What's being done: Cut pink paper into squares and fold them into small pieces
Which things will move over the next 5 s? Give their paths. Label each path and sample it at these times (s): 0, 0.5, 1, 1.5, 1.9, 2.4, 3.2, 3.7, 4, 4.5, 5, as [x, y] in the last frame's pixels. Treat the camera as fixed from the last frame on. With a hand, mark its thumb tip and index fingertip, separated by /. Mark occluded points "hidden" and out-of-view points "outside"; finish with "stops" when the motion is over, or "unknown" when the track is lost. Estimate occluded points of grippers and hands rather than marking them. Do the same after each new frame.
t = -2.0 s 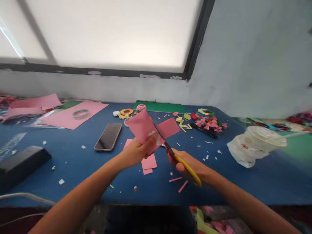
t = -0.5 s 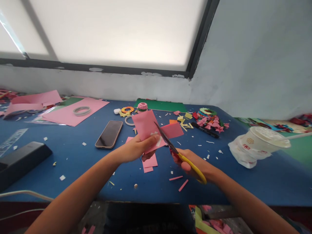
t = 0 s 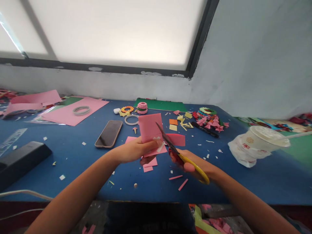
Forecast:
scissors with red and yellow handles: [177, 153] [179, 155] [182, 157] [182, 158] [182, 158] [181, 160] [180, 160] [179, 162] [180, 162] [179, 161] [182, 149]
pink paper square with white patches: [156, 144] [154, 149] [152, 154] [152, 154] [152, 154] [151, 155] [151, 156] [153, 159] [154, 160] [153, 159] [157, 148]
plain pink paper square: [176, 140] [175, 147] hidden hidden hidden [165, 152] [164, 155] [165, 159] [166, 160] [162, 152] [159, 146]
plain pink paper square: [150, 125] [153, 131] [156, 133] [158, 133] [157, 133] [156, 134] [155, 134] [157, 137] [159, 137] [156, 140] [156, 163]
plain pink paper square: [158, 150] [156, 156] [154, 161] [154, 160] [154, 160] [153, 161] [153, 162] [155, 164] [156, 165] [154, 164] [151, 142]
left hand: [162, 140]/[151, 156] [161, 148]/[144, 157] [160, 151]/[139, 158] [160, 150]/[141, 157] [159, 150]/[139, 158] [158, 150]/[136, 157] [158, 152]/[138, 159] [161, 156]/[142, 161] [161, 157]/[144, 163] [161, 155]/[140, 159] [165, 143]/[154, 154]
right hand: [192, 167]/[177, 163] [181, 168]/[179, 167] [180, 169]/[184, 170] [183, 166]/[188, 170] [181, 165]/[187, 172] [183, 166]/[188, 172] [180, 166]/[185, 171] [177, 169]/[181, 172] [176, 167]/[179, 173] [174, 166]/[180, 173] [175, 156]/[179, 157]

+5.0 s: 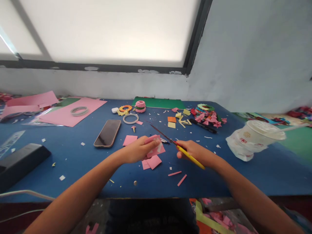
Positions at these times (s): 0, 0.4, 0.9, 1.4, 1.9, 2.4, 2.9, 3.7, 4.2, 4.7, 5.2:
scissors with red and yellow handles: [177, 146] [181, 135] [182, 133] [183, 134] [201, 137] stops
pink paper square with white patches: [154, 146] [150, 134] [142, 142] [136, 140] hidden hidden hidden hidden hidden hidden [142, 141]
plain pink paper square: [160, 149] [160, 149] [160, 149] [160, 149] [155, 142] [158, 141] [161, 135] [162, 132] [163, 138] [161, 135] [164, 141]
plain pink paper square: [154, 161] [154, 161] [154, 161] [154, 161] [154, 161] [159, 157] [163, 153] [170, 145] [174, 152] [173, 146] hidden
plain pink paper square: [149, 140] [148, 129] [146, 135] [142, 158] [142, 158] [142, 158] [142, 158] [142, 158] [142, 158] [142, 158] [141, 156]
left hand: [162, 140]/[152, 152] [155, 132]/[146, 143] [146, 147]/[147, 136] [141, 143]/[143, 124] [149, 145]/[151, 139] [151, 138]/[149, 133] [155, 134]/[153, 129] [157, 137]/[156, 127] [159, 142]/[165, 130] [161, 140]/[161, 126] [138, 156]/[137, 146]
right hand: [173, 153]/[177, 154] [179, 139]/[183, 138] [180, 136]/[183, 133] [182, 134]/[186, 132] [151, 163]/[156, 155] [159, 146]/[162, 141] [161, 137]/[160, 136] [165, 132]/[163, 127] [163, 136]/[161, 129] [163, 137]/[163, 130] [168, 136]/[162, 135]

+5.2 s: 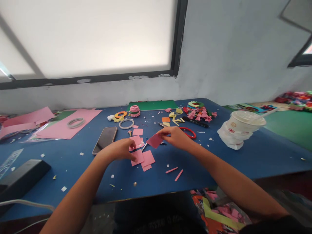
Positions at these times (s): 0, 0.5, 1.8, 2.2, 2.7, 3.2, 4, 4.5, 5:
pink paper square with white patches: [138, 144] [138, 144] [139, 140] [140, 140] [139, 131] [147, 129] [146, 127] [132, 121] [142, 131]
plain pink paper square: [155, 140] [157, 136] [162, 135] [161, 137] [160, 138] [157, 135] [151, 138] [152, 138] [153, 134]
plain pink paper square: [137, 158] [127, 130] [118, 145] stops
left hand: [135, 159]/[135, 150] [127, 134]/[130, 133] [135, 136]/[136, 135] [141, 142]/[138, 136] [138, 130]/[137, 131] [147, 134]/[140, 121] [148, 137]/[147, 129] [134, 123]/[131, 120] [142, 130]/[139, 130]
right hand: [161, 136]/[156, 136] [163, 132]/[159, 131] [167, 130]/[165, 130] [166, 133]/[162, 132] [165, 134]/[162, 134] [161, 131]/[158, 131] [157, 135]/[156, 134] [158, 136]/[157, 135] [160, 131]/[159, 131]

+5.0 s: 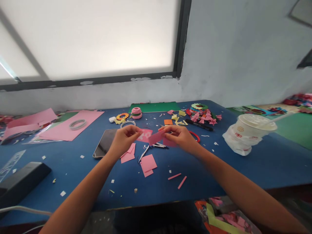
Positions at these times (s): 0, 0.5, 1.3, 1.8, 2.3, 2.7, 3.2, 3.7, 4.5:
scissors with red and yellow handles: [195, 136] [195, 136] [195, 136] [195, 136] [195, 136] [195, 136] [195, 136] [195, 136] [177, 133]
pink paper square with white patches: [144, 135] [143, 132] [153, 147] [153, 148] [153, 150] [148, 140] [151, 144] [153, 147] [137, 134]
plain pink paper square: [156, 138] [159, 137] [152, 145] [152, 146] [152, 150] [149, 144] [153, 149] [155, 152] [140, 137]
plain pink paper square: [169, 143] [168, 145] [167, 149] [168, 150] [166, 139] [164, 129] [172, 132] [164, 126] [141, 112]
left hand: [144, 133]/[141, 134] [142, 131]/[139, 134] [154, 140]/[152, 139] [154, 139]/[151, 140] [154, 141]/[155, 141] [145, 131]/[146, 131] [149, 135]/[149, 137] [154, 141]/[155, 143] [136, 128]/[139, 130]
right hand: [163, 135]/[162, 135] [164, 135]/[161, 135] [159, 143]/[158, 145] [159, 143]/[157, 145] [159, 145]/[158, 144] [153, 148]/[157, 157] [156, 142]/[160, 154] [159, 139]/[160, 151] [177, 136]/[180, 132]

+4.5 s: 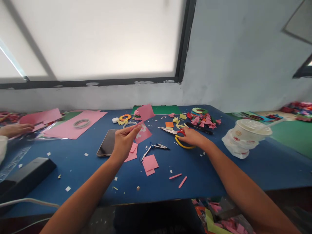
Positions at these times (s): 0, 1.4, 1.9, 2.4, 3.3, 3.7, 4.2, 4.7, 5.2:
scissors with red and yellow handles: [178, 135] [161, 147] [162, 144] [166, 138] [166, 139] [173, 140] [182, 132] [183, 125] [173, 132]
pink paper square with white patches: [142, 133] [144, 135] [143, 135] [125, 154] [147, 144] [153, 146] [153, 147] [153, 147] [155, 149]
plain pink paper square: [145, 136] [146, 140] [146, 138] [127, 161] [149, 151] [154, 152] [154, 152] [155, 152] [157, 154]
plain pink paper square: [146, 112] [146, 111] [147, 127] [148, 144] stops
left hand: [142, 127]/[143, 130] [142, 129]/[143, 139] [141, 129]/[141, 141] [126, 138]/[129, 143] [148, 137]/[149, 145] [156, 141]/[156, 147] [156, 141]/[156, 145] [155, 140]/[155, 146] [157, 143]/[157, 148]
right hand: [178, 138]/[181, 134] [155, 152]/[161, 155] [158, 147]/[163, 153] [171, 140]/[165, 152] [164, 145]/[162, 156] [161, 148]/[162, 154] [168, 141]/[170, 148] [172, 130]/[171, 137] [163, 138]/[164, 144]

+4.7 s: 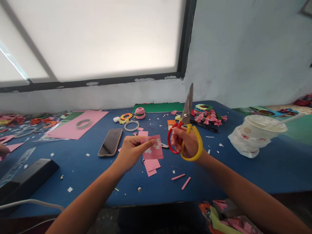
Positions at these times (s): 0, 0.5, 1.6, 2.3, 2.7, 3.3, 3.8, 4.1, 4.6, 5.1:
scissors with red and yellow handles: [185, 124] [174, 132] [169, 139] [176, 130] [187, 127] [179, 133] [178, 132] [177, 132] [177, 131] [179, 129]
pink paper square with white patches: [153, 148] [155, 149] [153, 149] [151, 145] [143, 131] [157, 140] [159, 143] [159, 143] [159, 141] [156, 139]
plain pink paper square: [156, 153] [157, 155] [158, 151] [162, 146] [165, 135] [167, 142] [166, 144] [166, 145] [167, 143] [166, 139]
left hand: [155, 140]/[156, 146] [158, 143]/[158, 149] [160, 151]/[161, 151] [152, 154]/[160, 152] [137, 133]/[137, 131] [157, 142]/[152, 136] [153, 137]/[153, 136] [153, 137]/[152, 137] [154, 139]/[153, 134] [153, 136]/[152, 129]
right hand: [173, 129]/[173, 137] [164, 138]/[165, 144] [163, 147]/[167, 150] [164, 144]/[169, 148] [169, 136]/[174, 141] [165, 140]/[169, 144] [165, 142]/[169, 140] [164, 144]/[168, 139] [164, 143]/[168, 139] [166, 155]/[164, 126]

